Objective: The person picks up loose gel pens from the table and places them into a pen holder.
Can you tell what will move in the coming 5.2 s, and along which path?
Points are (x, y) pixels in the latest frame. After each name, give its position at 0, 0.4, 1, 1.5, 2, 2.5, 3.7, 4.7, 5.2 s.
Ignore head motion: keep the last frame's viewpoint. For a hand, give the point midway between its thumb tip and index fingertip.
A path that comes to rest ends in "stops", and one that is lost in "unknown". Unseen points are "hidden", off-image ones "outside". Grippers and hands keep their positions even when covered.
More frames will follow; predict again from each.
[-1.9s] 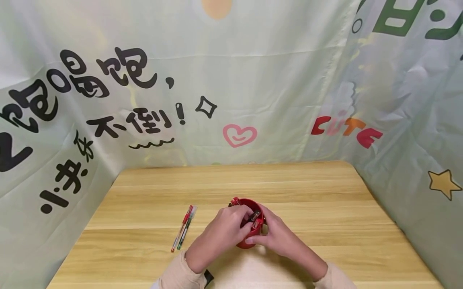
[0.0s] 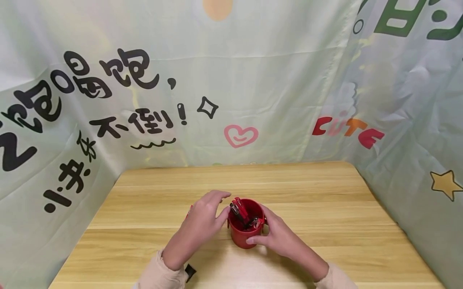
red gel pen: (183, 228) (183, 228) (183, 228) (183, 228) (183, 228) (183, 226) (184, 222) (194, 204) (202, 197)
left hand: (235, 202) (221, 200) (203, 203) (195, 207) (192, 213) (192, 215) (191, 213) (198, 203) (208, 196)

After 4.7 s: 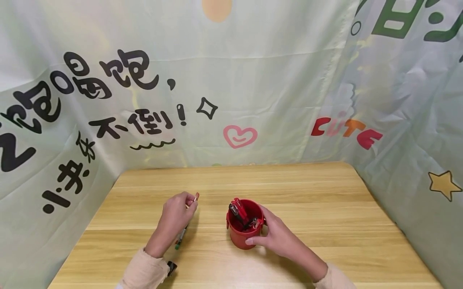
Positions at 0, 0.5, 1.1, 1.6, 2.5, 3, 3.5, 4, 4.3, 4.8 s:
red gel pen: (193, 205) (202, 197) (213, 192) (225, 195) (232, 196) (237, 200) (240, 203) (243, 209) (245, 211) (249, 215)
left hand: (198, 203) (207, 196) (221, 191) (235, 194) (240, 196) (244, 198) (246, 203) (250, 209) (251, 212) (254, 217)

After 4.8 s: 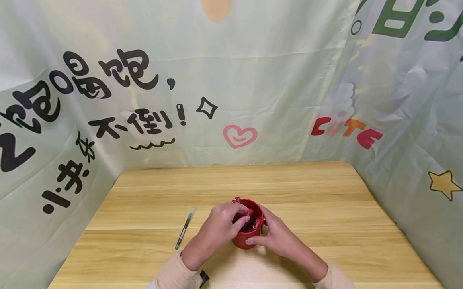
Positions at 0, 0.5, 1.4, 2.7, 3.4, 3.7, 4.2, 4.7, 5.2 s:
left hand: (254, 217) (254, 220) (252, 217) (212, 189) (202, 198) (197, 202) (194, 211) (193, 215) (194, 217)

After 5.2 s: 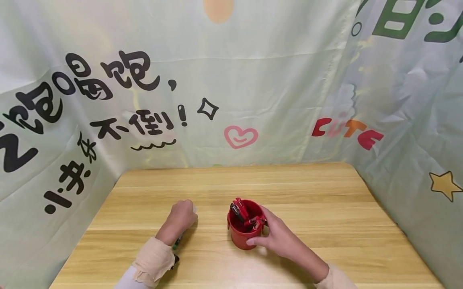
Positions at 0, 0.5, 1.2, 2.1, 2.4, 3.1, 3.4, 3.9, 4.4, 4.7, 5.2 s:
green gel pen with clear cap: (183, 233) (186, 230) (204, 200) (216, 194) (219, 194) (227, 198) (232, 201) (239, 208) (243, 213) (245, 215) (247, 216)
left hand: (195, 218) (195, 216) (209, 201) (225, 195) (227, 196) (236, 198) (240, 201) (245, 210) (248, 215) (249, 216) (251, 218)

